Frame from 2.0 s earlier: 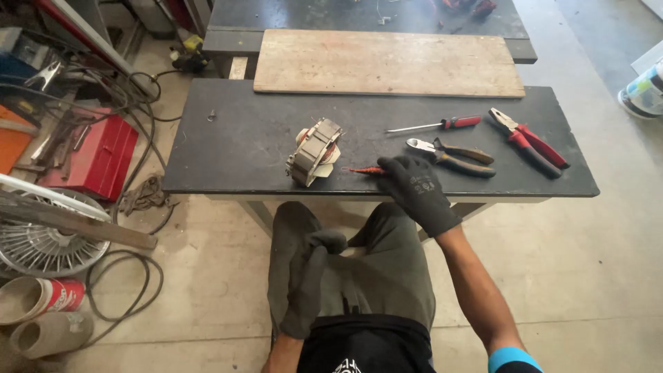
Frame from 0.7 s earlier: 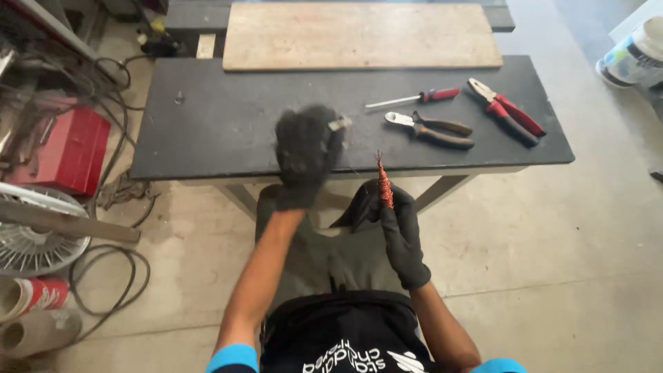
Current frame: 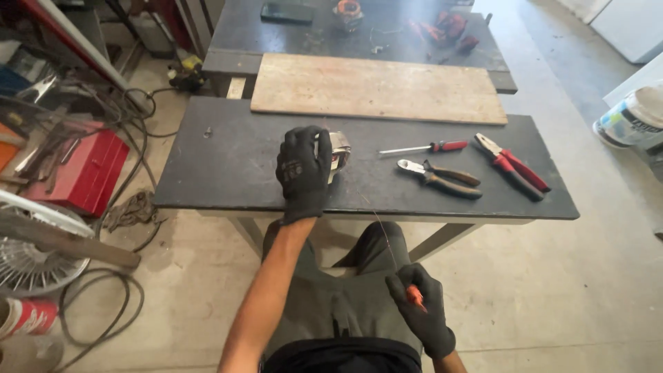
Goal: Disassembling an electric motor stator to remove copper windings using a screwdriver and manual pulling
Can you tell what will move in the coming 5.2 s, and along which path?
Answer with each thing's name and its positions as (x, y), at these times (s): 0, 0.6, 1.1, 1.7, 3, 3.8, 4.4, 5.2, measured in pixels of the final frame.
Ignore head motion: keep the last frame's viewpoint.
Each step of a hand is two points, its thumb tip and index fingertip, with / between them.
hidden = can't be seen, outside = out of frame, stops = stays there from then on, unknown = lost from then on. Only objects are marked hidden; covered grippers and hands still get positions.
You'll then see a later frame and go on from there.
wound copper wire bundle: (415, 297) (382, 217) (377, 201) (373, 244) (491, 313) (358, 171) (351, 164) (471, 257)
left hand: (324, 136)/(320, 135) (331, 143)/(322, 123) (318, 135)/(323, 128) (319, 138)/(313, 135) (281, 136)/(303, 150) (287, 140)/(307, 154) (300, 146)/(309, 138) (287, 142)/(309, 154)
right hand: (391, 277)/(401, 287) (371, 222)/(375, 198) (355, 206)/(360, 178) (353, 253)/(340, 235) (475, 307)/(478, 315) (326, 167)/(335, 159) (329, 172)/(331, 168) (455, 250)/(453, 240)

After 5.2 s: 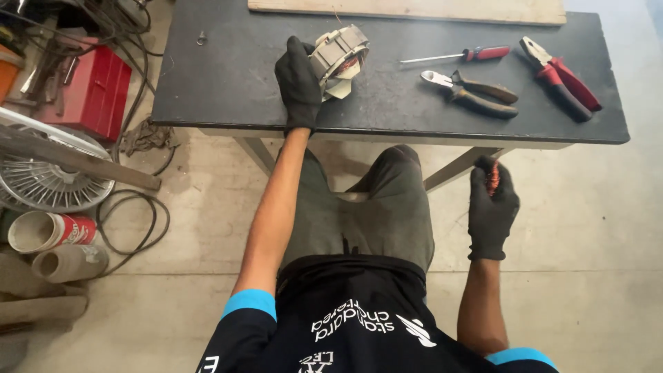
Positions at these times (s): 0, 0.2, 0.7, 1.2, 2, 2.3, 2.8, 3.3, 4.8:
wound copper wire bundle: (493, 178) (469, 145) (383, 85) (366, 79) (376, 77) (405, 103) (517, 157) (420, 86) (362, 62)
left hand: (289, 40)/(317, 58) (290, 43)/(312, 57) (306, 49)/(308, 50) (298, 44)/(316, 53) (289, 39)/(323, 52) (288, 39)/(316, 61) (288, 36)/(322, 50) (288, 37)/(324, 48) (301, 43)/(318, 23)
right hand: (476, 170)/(475, 160) (442, 137)/(439, 129) (360, 80)/(365, 72) (344, 91)/(352, 98) (351, 77)/(346, 83) (380, 92)/(376, 91) (497, 141)/(488, 139) (400, 80)/(403, 72) (349, 72)/(349, 80)

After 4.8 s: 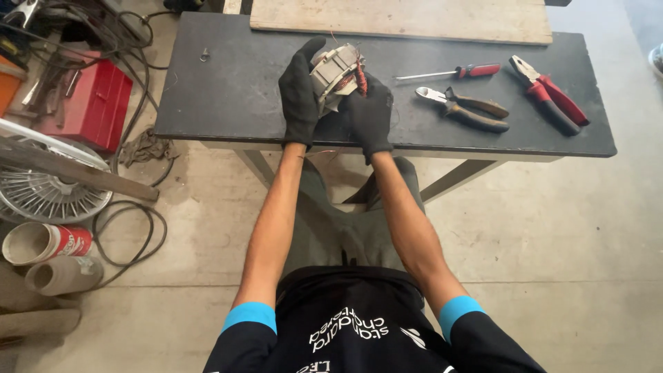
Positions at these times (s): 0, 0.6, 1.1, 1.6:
wound copper wire bundle: (362, 80) (377, 108) (405, 114) (406, 204)
left hand: (304, 62)/(320, 43) (306, 70)/(305, 66) (289, 61)/(314, 85) (291, 61)/(313, 76)
right hand: (348, 89)/(349, 96) (352, 102)/(347, 99) (380, 123)/(372, 136) (384, 207)/(387, 218)

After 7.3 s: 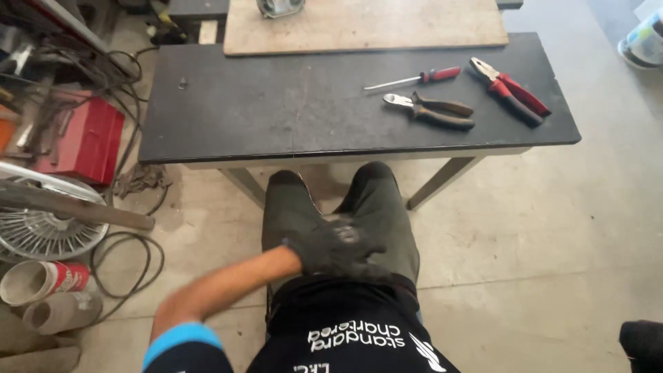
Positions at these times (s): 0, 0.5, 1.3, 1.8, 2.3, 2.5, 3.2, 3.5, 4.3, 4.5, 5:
wound copper wire bundle: hidden (341, 228) (323, 231) (315, 216) (319, 225) (315, 219) (318, 226) (312, 224) (310, 225) (309, 229) (306, 223)
left hand: (374, 262)/(381, 245) (362, 271)/(351, 217) (330, 240)/(333, 232) (313, 217)/(319, 212) (318, 232)/(326, 220) (317, 224)/(320, 225) (312, 234)/(319, 227) (305, 231)/(314, 220) (305, 228)/(316, 220) (307, 226)/(315, 226) (305, 230)/(313, 230)
right hand: (549, 288)/(549, 292) (349, 239)/(340, 211) (345, 243)/(355, 267) (342, 245)/(338, 231) (353, 248)/(366, 269) (348, 240)/(344, 240) (353, 246)/(351, 258) (346, 243)/(343, 248) (342, 243)/(340, 256) (353, 242)/(358, 266) (342, 248)/(342, 238)

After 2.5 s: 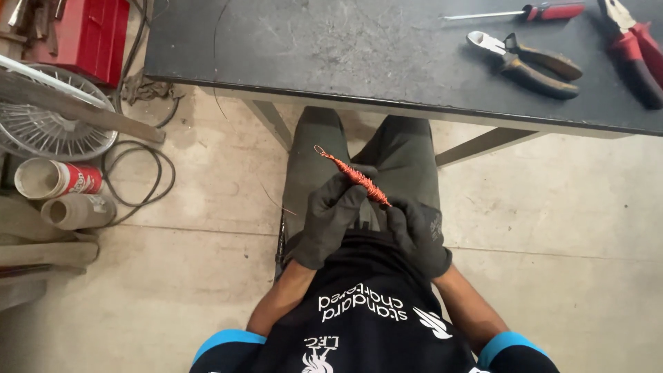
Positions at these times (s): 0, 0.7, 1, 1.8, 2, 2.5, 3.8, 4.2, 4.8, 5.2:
wound copper wire bundle: (359, 179) (358, 185) (353, 183) (352, 184) (352, 191) (348, 181) (354, 193) (358, 196) (352, 188) (351, 193)
left hand: (365, 189)/(367, 190) (351, 194)/(359, 187) (347, 192)/(357, 179) (347, 188)/(359, 179) (354, 190)/(360, 189) (348, 191)/(357, 193) (350, 205)/(361, 194) (347, 196)/(358, 189) stops
right hand: (392, 208)/(385, 205) (397, 216)/(390, 226) (389, 210)/(382, 214) (387, 213)/(380, 224) (400, 214)/(401, 241) (382, 215)/(383, 203) (392, 210)/(399, 251) (392, 228)/(406, 245) (389, 212)/(390, 241) (387, 208)/(394, 234)

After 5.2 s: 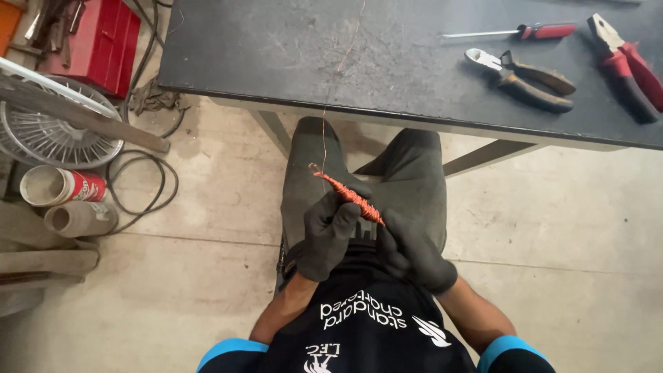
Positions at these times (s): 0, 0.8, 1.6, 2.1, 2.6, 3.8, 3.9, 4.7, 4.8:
wound copper wire bundle: (353, 198) (356, 186) (357, 168) (359, 150) (366, 127) (362, 67) (361, 60) (360, 27) (357, 22)
left hand: (353, 203)/(360, 191) (354, 193)/(363, 184) (359, 176)/(367, 167) (367, 157)/(368, 153) (371, 140)/(373, 131) (373, 65)/(382, 72) (368, 58)/(376, 63) (367, 30)/(374, 33) (366, 25)/(373, 29)
right hand: (387, 213)/(395, 239) (394, 209)/(387, 222) (394, 188)/(404, 219) (395, 162)/(408, 197) (404, 150)/(417, 174) (401, 100)/(409, 138) (395, 93)/(396, 121) (408, 60)/(412, 92) (401, 61)/(401, 86)

